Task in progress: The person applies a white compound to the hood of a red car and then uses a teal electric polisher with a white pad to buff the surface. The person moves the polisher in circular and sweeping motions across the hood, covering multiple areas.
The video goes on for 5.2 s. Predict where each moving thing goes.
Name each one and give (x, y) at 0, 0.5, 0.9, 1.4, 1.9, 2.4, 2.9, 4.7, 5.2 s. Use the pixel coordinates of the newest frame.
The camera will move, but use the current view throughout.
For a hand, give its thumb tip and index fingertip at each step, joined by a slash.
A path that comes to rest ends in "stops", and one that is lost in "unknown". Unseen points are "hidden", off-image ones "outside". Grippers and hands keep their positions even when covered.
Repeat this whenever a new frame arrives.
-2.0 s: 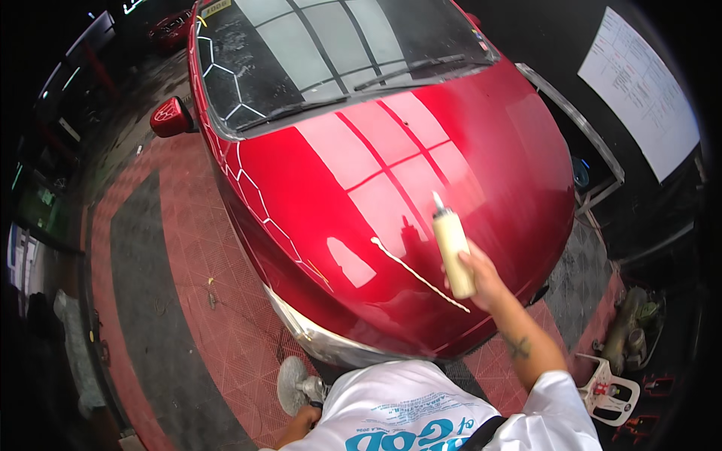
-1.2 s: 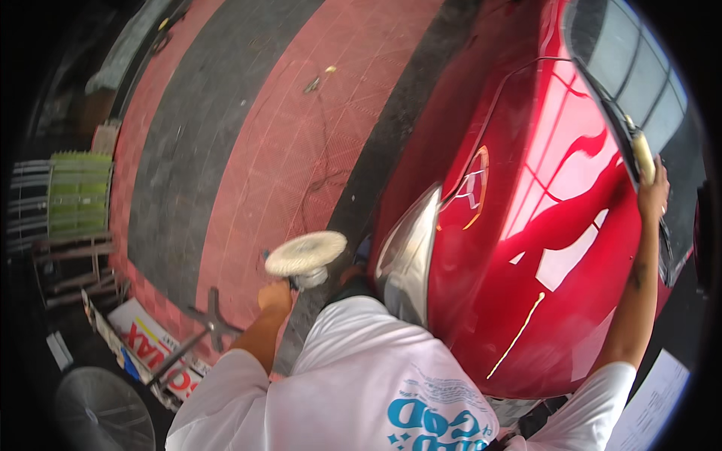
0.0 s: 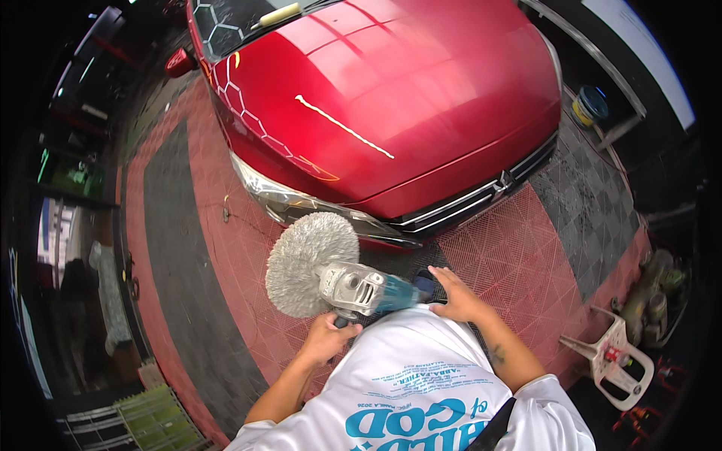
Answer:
teal electric polisher with white pad: (367, 290) (399, 297) (488, 250) (450, 187) (392, 195) (433, 190) (449, 138) (452, 196) (341, 227)
left hand: (358, 327)/(353, 328) (378, 330)/(366, 335) (436, 275)/(436, 253) (406, 195)/(413, 182) (351, 194)/(349, 179) (396, 186)/(395, 172) (413, 137)/(409, 132) (422, 198)/(414, 190) (310, 235)/(305, 232)
right hand: (431, 309)/(431, 275) (469, 343)/(466, 333) (520, 318)/(503, 319) (478, 261)/(458, 274) (414, 262)/(411, 267) (450, 259)/(437, 266) (483, 212)/(468, 230) (465, 262)/(470, 258) (381, 275)/(387, 264)

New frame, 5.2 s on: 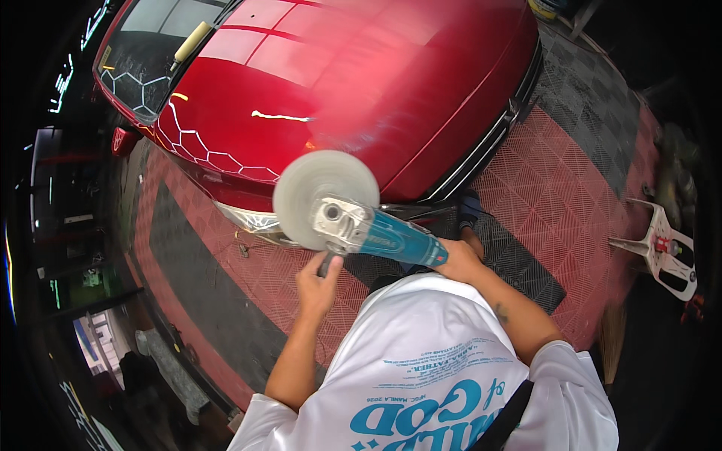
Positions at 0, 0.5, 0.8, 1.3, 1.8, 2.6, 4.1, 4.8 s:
teal electric polisher with white pad: (368, 231) (401, 206) (436, 170) (490, 107) (456, 150) (340, 202) (274, 131) (353, 16)
left hand: (341, 257)/(334, 254) (366, 229)/(357, 224) (404, 183)/(393, 182) (465, 109)/(448, 114) (428, 164)/(412, 162) (316, 232)/(317, 227) (247, 164)/(248, 158) (310, 27)/(309, 36)
right hand: (430, 263)/(431, 247) (461, 256)/(455, 248) (487, 228)/(480, 226) (523, 181)/(519, 179) (491, 222)/(496, 212) (428, 254)/(430, 234) (359, 180)/(375, 188) (435, 66)/(429, 95)

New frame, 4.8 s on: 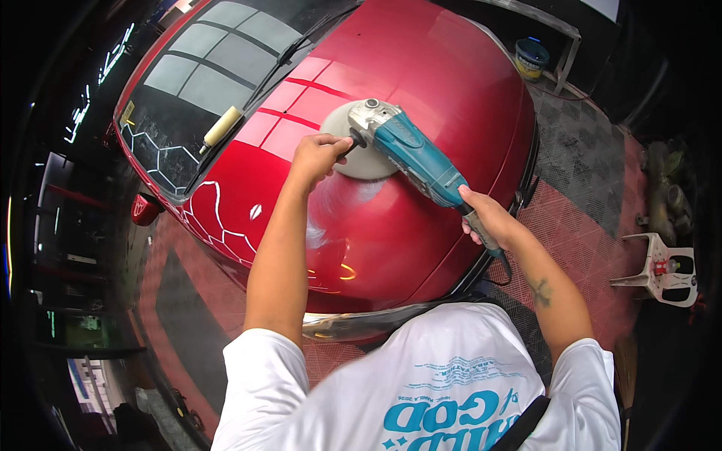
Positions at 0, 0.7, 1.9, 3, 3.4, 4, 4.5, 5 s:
teal electric polisher with white pad: (389, 133) (314, 229) (306, 247) (438, 256) (335, 307) (397, 322) (326, 320) (382, 321)
left hand: (350, 141)/(346, 148) (286, 258)/(284, 255) (283, 281)/(282, 277) (411, 292)/(397, 284) (312, 340)/(305, 331) (363, 356)/(353, 342) (302, 346)/(298, 336) (353, 354)/(342, 337)
right hand: (462, 185)/(454, 209) (399, 263)/(410, 273) (399, 272)/(408, 278) (512, 284)/(500, 288) (421, 329)/(426, 329) (442, 366)/(445, 351) (399, 365)/(400, 348) (434, 354)/(430, 339)

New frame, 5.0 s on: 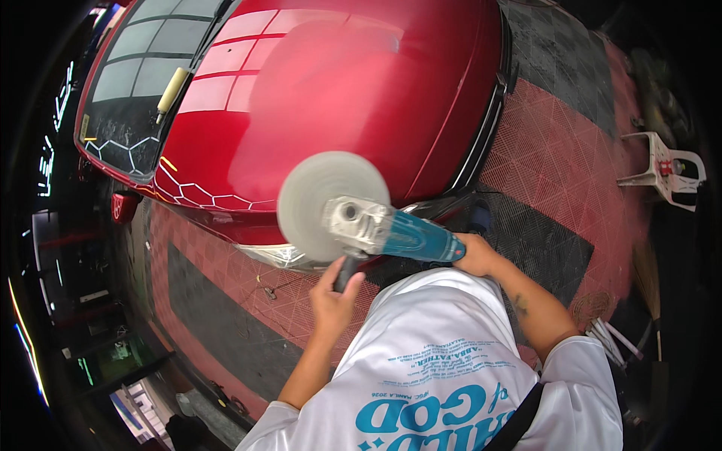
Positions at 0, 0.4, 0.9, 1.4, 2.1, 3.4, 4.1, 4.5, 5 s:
teal electric polisher with white pad: (384, 230) (380, 237) (435, 172) (466, 94) (466, 107) (388, 131) (422, 82) (414, 107) (376, 153)
left hand: (357, 273)/(341, 257) (365, 276)/(347, 261) (410, 204)/(395, 193) (447, 109)/(433, 105) (446, 127)/(430, 124) (355, 162)/(348, 160) (386, 102)/(374, 107) (376, 132)/(366, 134) (342, 186)/(336, 184)
right hand: (451, 261)/(443, 244) (448, 259)/(442, 246) (483, 227)/(480, 213) (525, 154)/(513, 162) (527, 159)/(516, 168) (480, 189)/(481, 179) (505, 145)/(502, 157) (497, 169)/(497, 179) (469, 209)/(468, 202)

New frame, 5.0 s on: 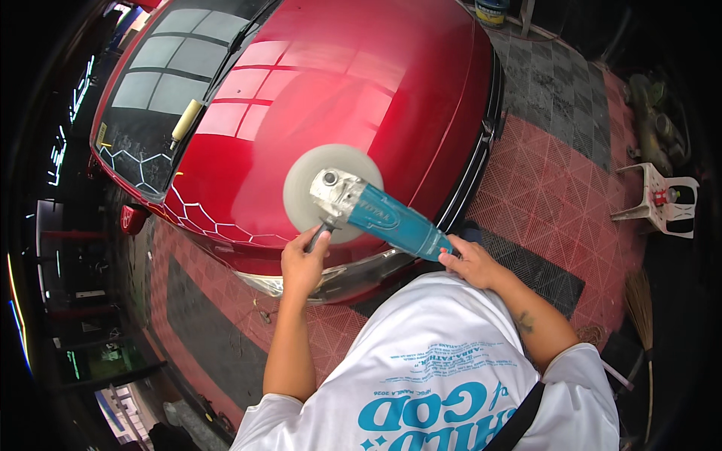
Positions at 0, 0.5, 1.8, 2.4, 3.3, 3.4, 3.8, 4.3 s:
teal electric polisher with white pad: (358, 204) (325, 168) (297, 175) (346, 92) (303, 157) (276, 184) (284, 134) (315, 73)
left hand: (326, 232)/(323, 229) (296, 199)/(295, 195) (295, 184)/(324, 157) (344, 96)/(374, 95) (300, 170)/(328, 148) (277, 193)/(306, 165) (278, 148)/(312, 125) (308, 70)/(341, 73)
right hand: (438, 257)/(441, 249) (415, 238)/(410, 187) (397, 209)/(386, 169) (416, 149)/(415, 153) (392, 197)/(388, 177) (365, 218)/(366, 189) (378, 183)/(376, 146) (382, 125)/(381, 115)

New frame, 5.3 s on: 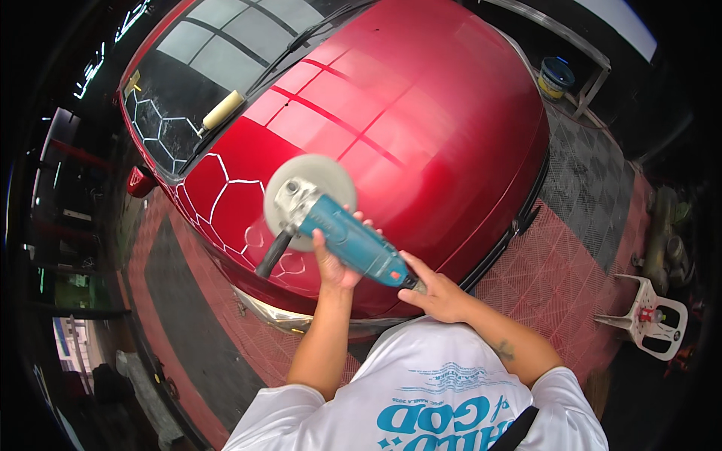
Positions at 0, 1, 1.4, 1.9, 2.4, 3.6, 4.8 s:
teal electric polisher with white pad: (317, 214) (313, 226) (325, 219) (415, 131) (396, 176) (308, 225) (296, 210)
left hand: (310, 230)/(348, 206) (312, 234)/(347, 219) (320, 235)/(359, 211) (415, 133)/(443, 141) (391, 185)/(429, 180) (305, 240)/(344, 221) (286, 228)/(326, 200)
right hand: (401, 294)/(406, 252) (403, 296)/(399, 263) (408, 298)/(414, 260) (480, 230)/(484, 196) (466, 273)/(472, 224) (399, 300)/(401, 258) (376, 279)/(385, 238)

